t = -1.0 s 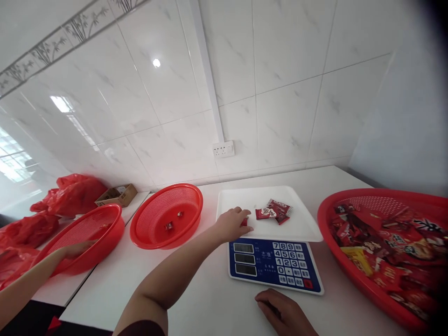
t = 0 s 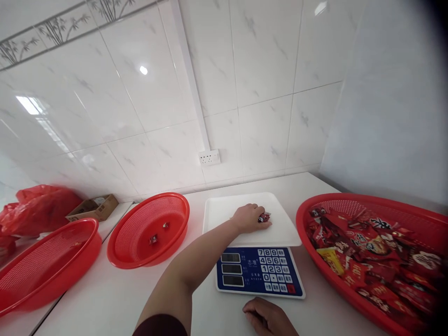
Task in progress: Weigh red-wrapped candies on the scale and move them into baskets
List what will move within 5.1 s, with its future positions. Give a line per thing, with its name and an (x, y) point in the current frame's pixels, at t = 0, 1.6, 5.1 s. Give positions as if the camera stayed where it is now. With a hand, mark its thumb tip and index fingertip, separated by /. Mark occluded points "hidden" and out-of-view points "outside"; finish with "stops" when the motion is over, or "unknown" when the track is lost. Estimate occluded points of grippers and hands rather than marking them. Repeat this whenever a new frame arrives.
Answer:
bunch of dark red candies: (263, 217) (171, 225) (171, 225)
red and white candy: hidden (219, 227) (165, 240)
left hand: (271, 225)/(264, 217) (212, 232)/(223, 226) (223, 230)/(228, 224)
right hand: (248, 310)/(244, 318) (248, 312)/(243, 317) (314, 211)/(311, 213)

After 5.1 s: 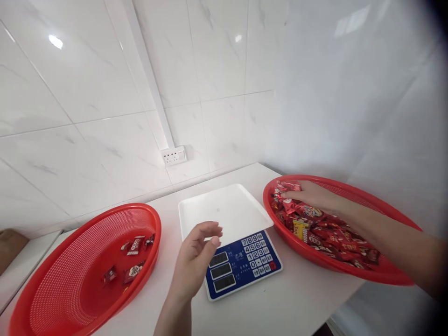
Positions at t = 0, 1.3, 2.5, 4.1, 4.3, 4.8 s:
bunch of red-wrapped candies: (287, 190) (215, 227) (221, 225) (227, 224) stops
left hand: (217, 235)/(218, 226) (217, 235)/(213, 223) (194, 233)/(187, 216) (209, 223)/(201, 212) (207, 223)/(199, 212) (224, 230)/(220, 218)
right hand: (281, 194)/(277, 196) (218, 221)/(220, 222) (234, 229)/(229, 233) (319, 223)/(301, 216) (319, 214)/(299, 207) (293, 213)/(276, 199)

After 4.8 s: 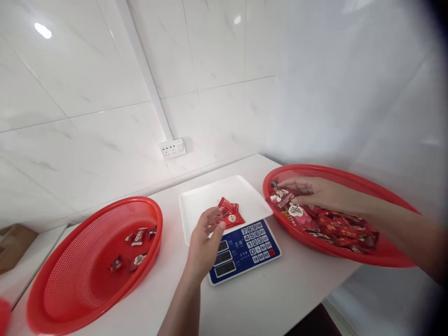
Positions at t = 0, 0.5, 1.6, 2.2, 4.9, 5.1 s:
handful of red and brown candies: (288, 203) (247, 223) (228, 222) (240, 201) (244, 206) (244, 206)
left hand: (223, 220)/(219, 209) (218, 220)/(213, 207) (224, 223)/(219, 212) (213, 221)/(216, 214) (124, 254)/(147, 242) (225, 257)/(232, 250)
right hand: (292, 201)/(275, 189) (240, 213)/(228, 198) (230, 219)/(232, 217) (242, 192)/(239, 194) unknown

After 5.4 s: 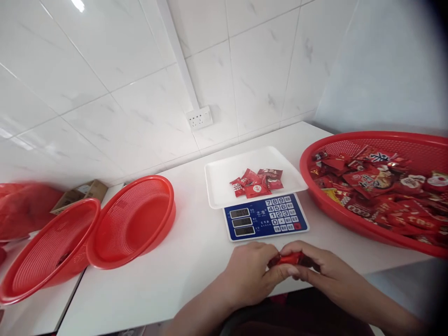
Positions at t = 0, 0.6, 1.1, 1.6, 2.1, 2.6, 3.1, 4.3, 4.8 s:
bright red candy with gold print: (289, 259) (288, 320) (278, 297) (284, 266) (268, 258) (271, 249) (245, 187) (249, 183) (249, 183)
left hand: (297, 269)/(281, 271) (280, 312)/(279, 335) (286, 305)/(278, 313) (293, 270)/(289, 284) (275, 260)/(273, 277) (278, 256)/(277, 260) (244, 188)/(247, 184) (253, 246)/(256, 249) (219, 218)/(219, 215)
right hand: (284, 266)/(276, 264) (280, 323)/(292, 333) (273, 297)/(290, 311) (282, 261)/(296, 284) (266, 254)/(278, 277) (271, 247)/(286, 269) (278, 253)/(283, 267) (275, 258)/(277, 269) (307, 247)/(305, 252)

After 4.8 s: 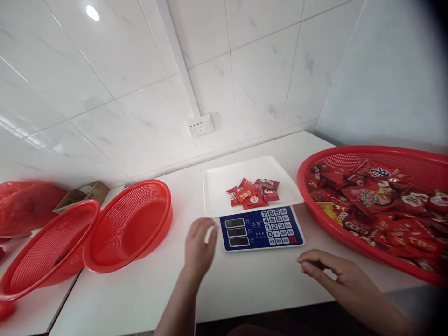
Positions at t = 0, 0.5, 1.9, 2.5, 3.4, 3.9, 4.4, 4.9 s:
bunch of red-wrapped candies: (250, 195) (250, 195) (246, 193) (241, 191) (159, 211) (161, 230) stops
left hand: (213, 228)/(213, 224) (191, 219)/(182, 206) (203, 205)/(205, 201) (231, 186)/(247, 181) (167, 208)/(159, 201) (195, 208)/(189, 194) (224, 222)/(220, 206) (230, 227)/(228, 210)
right hand: (299, 264)/(298, 268) (272, 269)/(273, 278) (242, 202)/(239, 189) (242, 185)/(239, 184) (349, 210)/(333, 191) (335, 217)/(317, 199) (386, 211)/(379, 203) (362, 207)/(345, 186)

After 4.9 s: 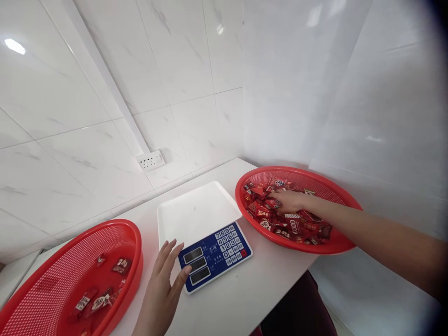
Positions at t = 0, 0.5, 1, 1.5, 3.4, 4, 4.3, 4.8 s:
handful of red candy packets: hidden hidden (268, 195) (224, 228) (191, 227) stops
handful of red and yellow candies: hidden hidden hidden hidden (277, 199) (215, 228) (201, 243) (201, 240)
left hand: (185, 264)/(183, 245) (191, 263)/(191, 246) (194, 264)/(193, 246) (217, 231)/(213, 216) (194, 261)/(197, 251) (220, 267)/(207, 238) (193, 242)/(198, 232) (194, 234)/(198, 229)
right hand: (279, 212)/(267, 198) (266, 216)/(261, 208) (263, 200)/(263, 199) (210, 225)/(214, 225) (279, 210)/(273, 202) (210, 238)/(209, 223) (197, 247)/(194, 233) (196, 234)/(194, 225)

